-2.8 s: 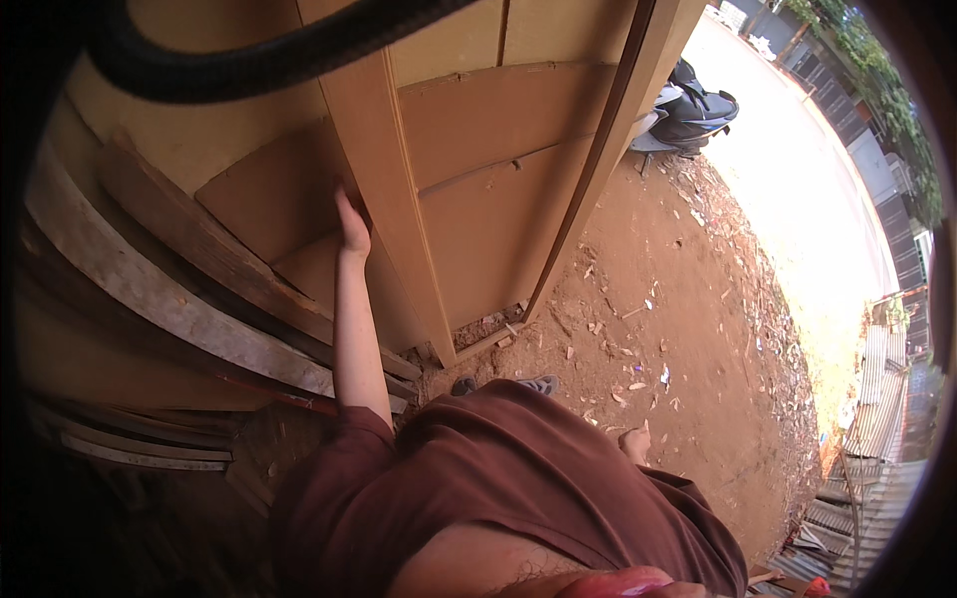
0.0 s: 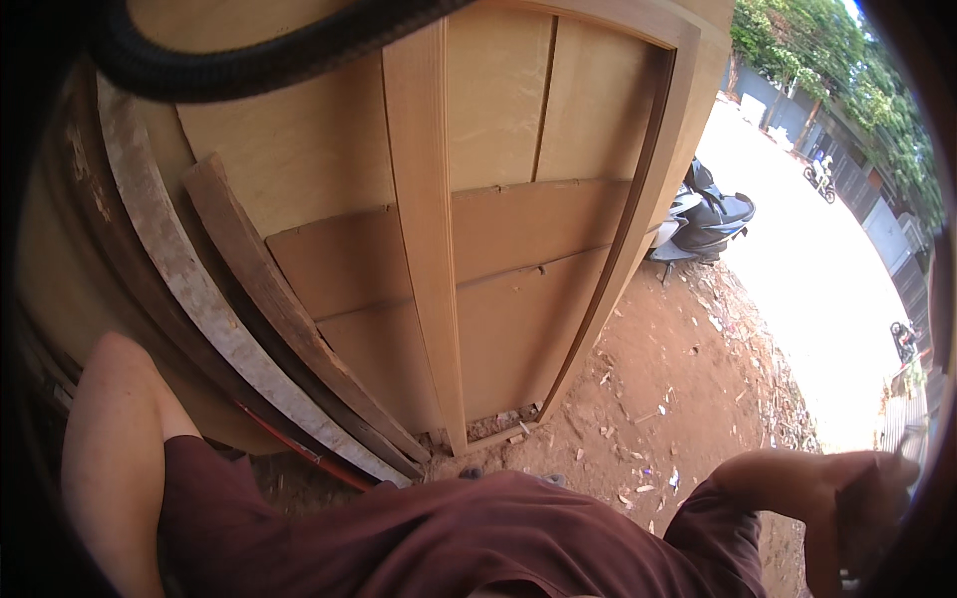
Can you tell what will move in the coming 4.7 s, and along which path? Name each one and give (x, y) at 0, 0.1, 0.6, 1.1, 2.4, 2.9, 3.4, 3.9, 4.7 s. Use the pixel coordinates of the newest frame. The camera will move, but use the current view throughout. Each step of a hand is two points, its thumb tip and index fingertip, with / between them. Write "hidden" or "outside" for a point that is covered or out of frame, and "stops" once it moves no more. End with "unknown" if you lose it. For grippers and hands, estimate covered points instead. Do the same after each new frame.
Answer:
wooden door frame: (426, 224) (426, 224) (426, 224) (426, 224) (426, 224) (426, 224) (426, 224) (426, 224) (443, 210)
piece of brown sandpaper: (860, 508) (775, 379) (632, 498) (620, 515) (626, 380) (629, 403) (634, 447) (665, 244) hidden
left hand: outside outside outside outside/(582, 564) (642, 391)/(667, 457) (643, 355)/(720, 406) (593, 367)/(676, 420) (420, 146)/(351, 113) (454, 159)/(437, 143)
right hand: (881, 440)/(892, 399) (787, 361)/(783, 341) (632, 480)/(630, 488) (619, 498)/(615, 505) (631, 363)/(624, 370) (633, 394)/(631, 396) (637, 441)/(632, 446) (670, 244)/(668, 236) outside

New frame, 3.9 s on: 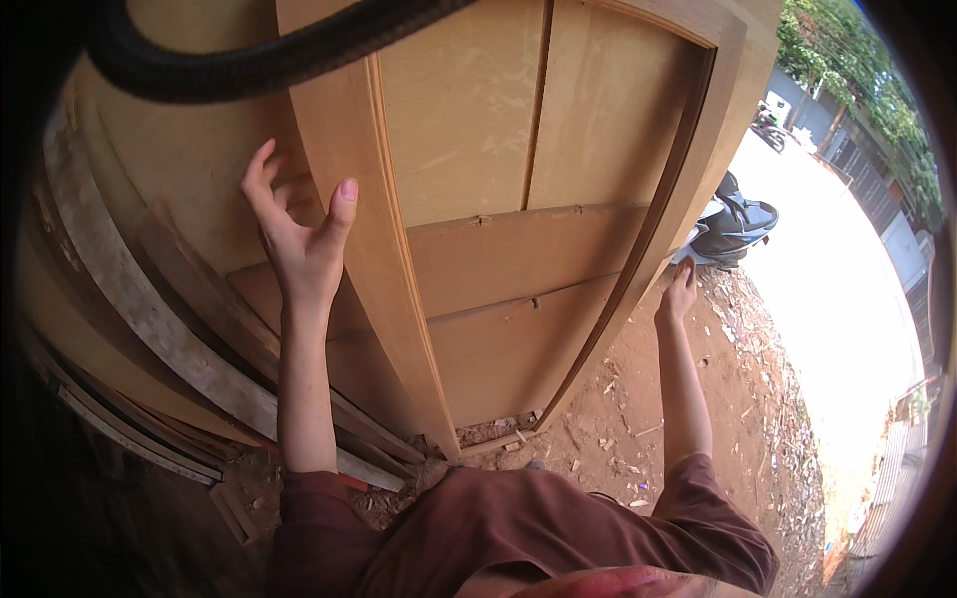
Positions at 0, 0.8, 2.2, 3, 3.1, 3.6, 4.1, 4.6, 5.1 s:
wooden door frame: (374, 247) (398, 263) (410, 247) (337, 233) (319, 235) (342, 235) (369, 292) (301, 295) (350, 273)
piece of brown sandpaper: (682, 269) hidden hidden hidden hidden hidden hidden (620, 323) (663, 237)
left hand: (359, 191)/(279, 152) (401, 209)/(390, 178) (388, 304)/(372, 228) (362, 283)/(373, 236) (349, 292)/(365, 246) (334, 288)/(370, 252) (297, 245)/(334, 223) (308, 193)/(255, 183) (364, 141)/(303, 127)
right hand: (687, 270)/(686, 259) outside outside/(766, 8) outside outside (775, 1)/(758, 24) (768, 57)/(738, 53) (634, 307)/(609, 300) (668, 229)/(670, 215)

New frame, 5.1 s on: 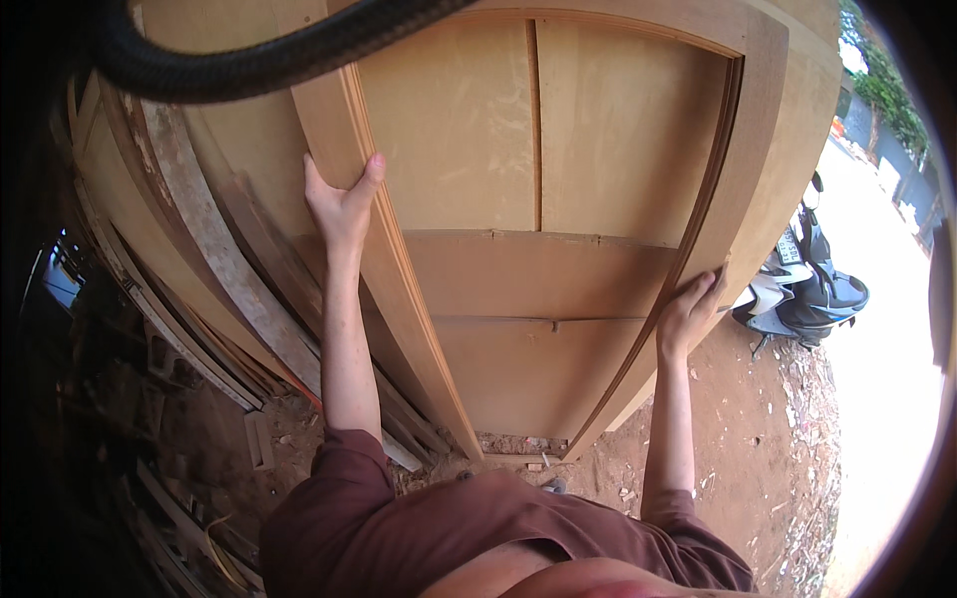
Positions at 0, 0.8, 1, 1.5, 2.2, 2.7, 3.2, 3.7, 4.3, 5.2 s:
wooden door frame: (383, 257) (388, 262) (392, 260) (379, 257) (466, 303) (500, 291) (569, 295) (563, 286) (540, 275) (498, 254)
piece of brown sandpaper: (703, 287) outside (577, 3) (452, 71) (325, 184) (322, 92) (305, 70) (306, 97) (287, 57) (797, 14)
left hand: (381, 153)/(340, 137) (399, 151)/(361, 136) (410, 153)/(366, 137) (378, 261)/(413, 237) (372, 247)/(443, 269) (384, 261)/(457, 302) (442, 380)/(483, 370) (439, 375)/(476, 369) (419, 367)/(474, 353) (410, 377)/(459, 358)
right hand: (709, 279)/(717, 265) outside outside (253, 13)/(277, 6) (328, 216)/(328, 197) (335, 160)/(344, 144) (327, 149)/(326, 132) (322, 164)/(324, 151) (307, 97)/(302, 88) outside/(782, 2)

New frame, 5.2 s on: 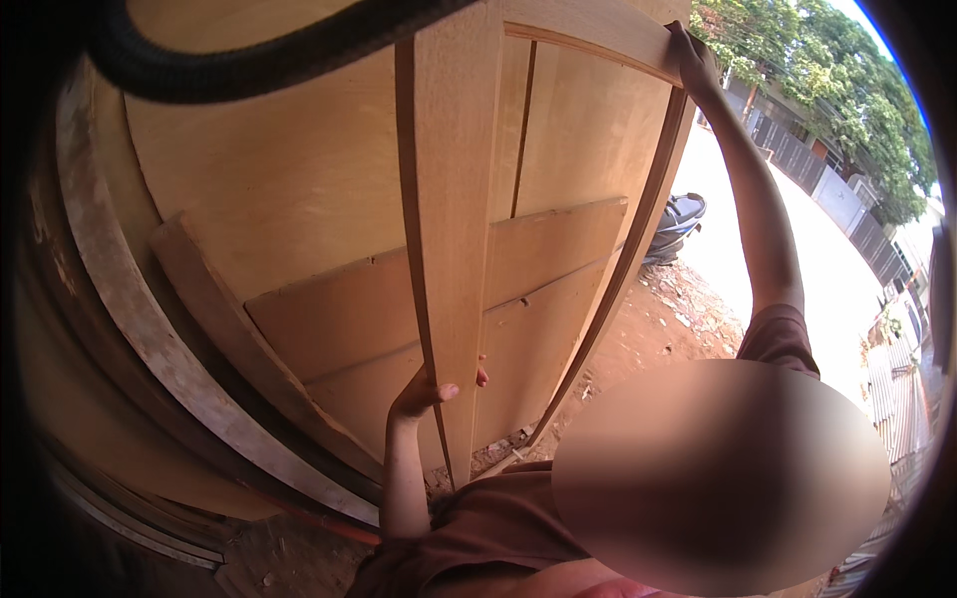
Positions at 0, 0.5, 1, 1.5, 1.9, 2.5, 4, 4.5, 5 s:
wooden door frame: (452, 262) (334, 300) (296, 304) (332, 299) (346, 301) (471, 277) (445, 301) (445, 301) (420, 272)
piece of brown sandpaper: (676, 42) (674, 103) (597, 317) (640, 415) (657, 461) (651, 445) (642, 465) (646, 468) (610, 426)
left hand: (457, 391)/(479, 356) (424, 393)/(447, 358) (392, 379)/(403, 357) (407, 351)/(388, 345) (419, 345)/(387, 335) (405, 82)/(315, 40) (320, 195)/(308, 205) (356, 151)/(324, 150) (390, 126)/(349, 128)
right hand: (675, 25)/(661, 33) (679, 84)/(661, 86) (603, 302)/(589, 306) (669, 445)/(661, 455) (670, 439)/(666, 449) (664, 424)/(660, 437) (656, 448)/(651, 456) (656, 448)/(652, 458) (619, 410)/(611, 421)

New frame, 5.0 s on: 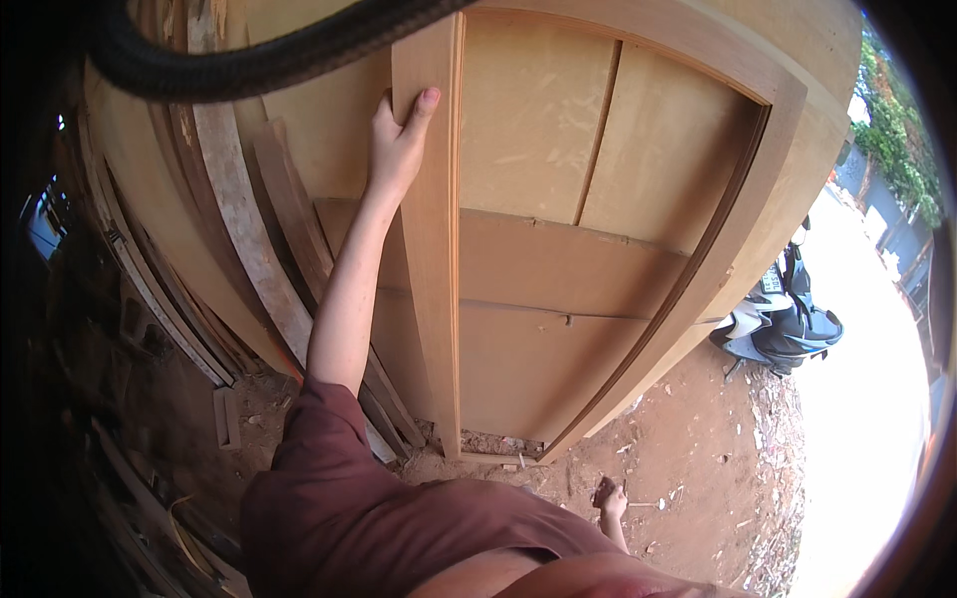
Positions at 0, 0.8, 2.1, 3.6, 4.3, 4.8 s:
wooden door frame: (431, 232) (484, 240) (468, 237) (434, 255) (416, 248) (425, 204)
piece of brown sandpaper: (603, 492) (482, 106) (485, 151) (462, 264) (442, 381) (445, 250)
left hand: (435, 91)/(421, 86) (451, 271)/(446, 271) (445, 275)/(436, 253) (408, 179)/(389, 134) (396, 99)/(442, 85) (369, 258)/(388, 200)
right hand: (620, 484)/(607, 488) (485, 90)/(479, 110) (484, 138)/(479, 161) (471, 255)/(455, 269) (459, 370)/(449, 370) (409, 251)/(454, 229)

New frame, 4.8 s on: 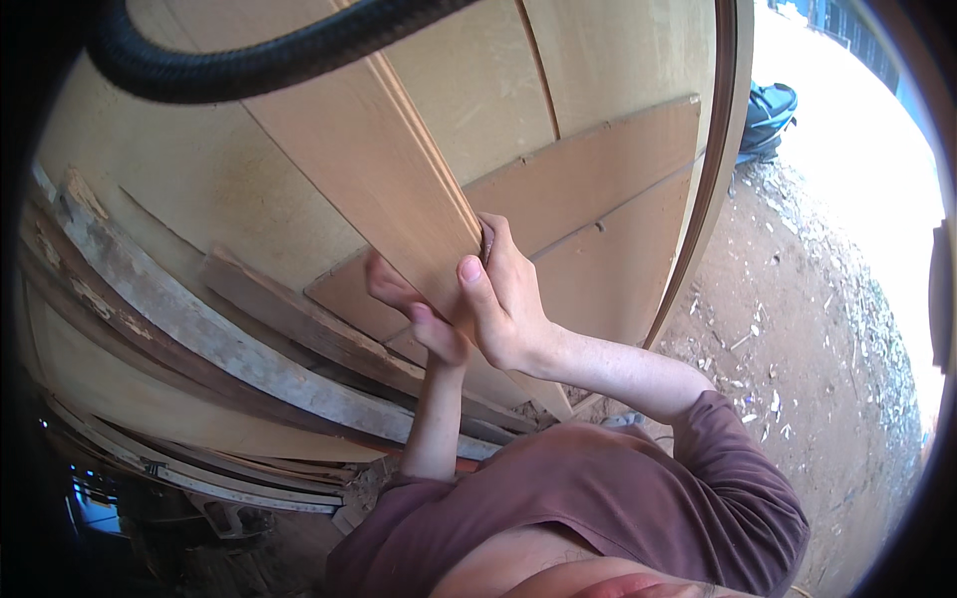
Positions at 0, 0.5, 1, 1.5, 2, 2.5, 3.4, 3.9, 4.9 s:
wooden door frame: (411, 217) (465, 231) (464, 228) (479, 246) (468, 288) (489, 322) (526, 354) (519, 352) (485, 204)
piece of brown sandpaper: (486, 236) (421, 129) (524, 326) (620, 377) (707, 490) (716, 511) (720, 495) (719, 484) (429, 84)
left hand: (417, 298)/(383, 236) (490, 289)/(486, 284) (458, 310)/(438, 268) (501, 296)/(476, 266) (479, 258)/(438, 237) (469, 246)/(410, 242) (464, 242)/(423, 230) (467, 240)/(397, 241) (503, 274)/(466, 264)
right hand: (462, 259)/(471, 213) (376, 123)/(410, 137) (531, 310)/(525, 323) (624, 375)/(626, 386) (718, 479)/(713, 486) (731, 499)/(724, 507) (732, 480)/(726, 488) (730, 468)/(724, 477) (452, 99)/(443, 79)

